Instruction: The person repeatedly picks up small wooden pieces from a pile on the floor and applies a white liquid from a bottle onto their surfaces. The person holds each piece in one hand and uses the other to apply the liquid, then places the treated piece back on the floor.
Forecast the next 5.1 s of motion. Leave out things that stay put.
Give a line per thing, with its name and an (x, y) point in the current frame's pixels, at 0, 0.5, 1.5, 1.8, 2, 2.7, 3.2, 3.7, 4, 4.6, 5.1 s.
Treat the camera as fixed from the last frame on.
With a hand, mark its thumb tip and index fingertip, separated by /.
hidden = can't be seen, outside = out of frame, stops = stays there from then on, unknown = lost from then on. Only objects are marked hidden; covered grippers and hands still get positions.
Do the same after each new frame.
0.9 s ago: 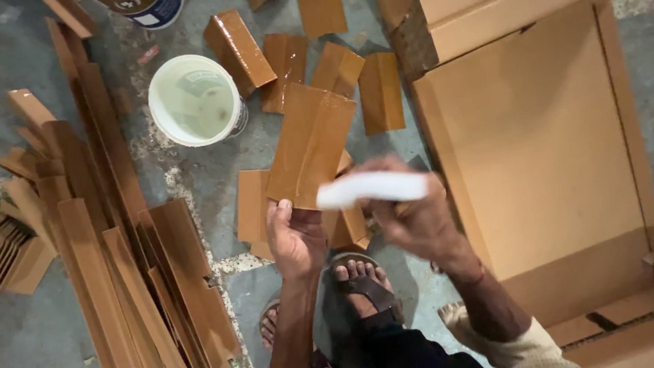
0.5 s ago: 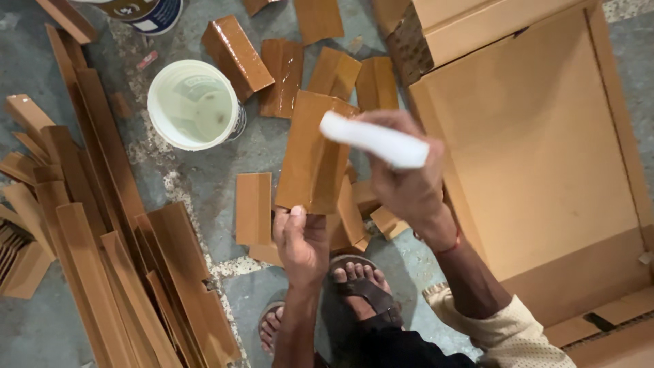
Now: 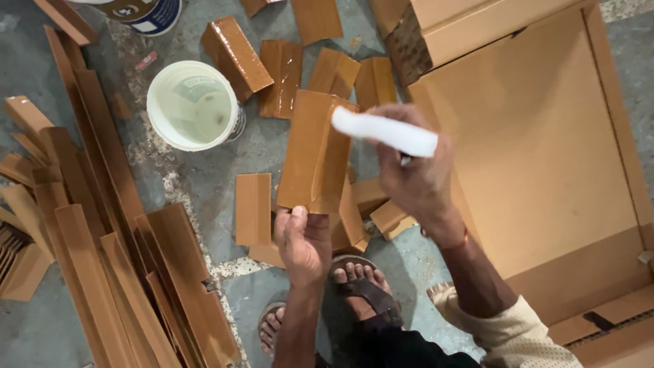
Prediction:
brown cardboard angle piece: (317, 152) (321, 149) (312, 147) (316, 151) (309, 150) (311, 146) (305, 143) (309, 143) (303, 144) (313, 144) (179, 154)
white foam applicator: (384, 131) (392, 152) (353, 186) (408, 165) (357, 200) (378, 208) (392, 193) (394, 174) (360, 228) (392, 166) (390, 167)
left hand: (294, 209)/(297, 183) (298, 210)/(299, 184) (289, 203)/(307, 195) (276, 203)/(293, 182) (275, 201)/(296, 180) (274, 196)/(293, 181) (266, 195)/(283, 192) (272, 195)/(287, 179) (270, 192)/(289, 174) (284, 197)/(299, 185) (176, 217)/(183, 199)
right hand: (378, 131)/(370, 117) (384, 155)/(376, 139) (358, 186)/(336, 174) (385, 172)/(375, 153) (356, 211)/(340, 182) (362, 224)/(347, 191) (373, 201)/(358, 180) (370, 186)/(364, 164) (353, 226)/(343, 200) (373, 176)/(369, 155) (370, 176)/(365, 163)

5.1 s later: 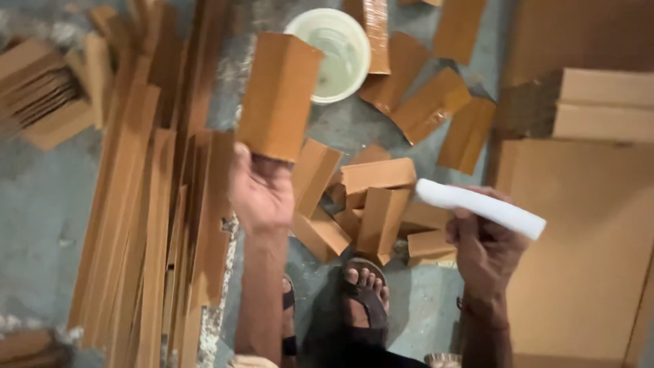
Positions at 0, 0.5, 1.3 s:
brown cardboard angle piece: (278, 97) (260, 81) (260, 81)
white foam applicator: (480, 206) (435, 214) (320, 50)
brown cardboard angle piece: (313, 176) (313, 176) (254, 147)
left hand: (241, 153)/(253, 139) (275, 136)/(273, 147) (246, 160)/(256, 148)
right hand: (454, 206)/(456, 192) (421, 215)/(425, 201) (326, 56)/(312, 28)

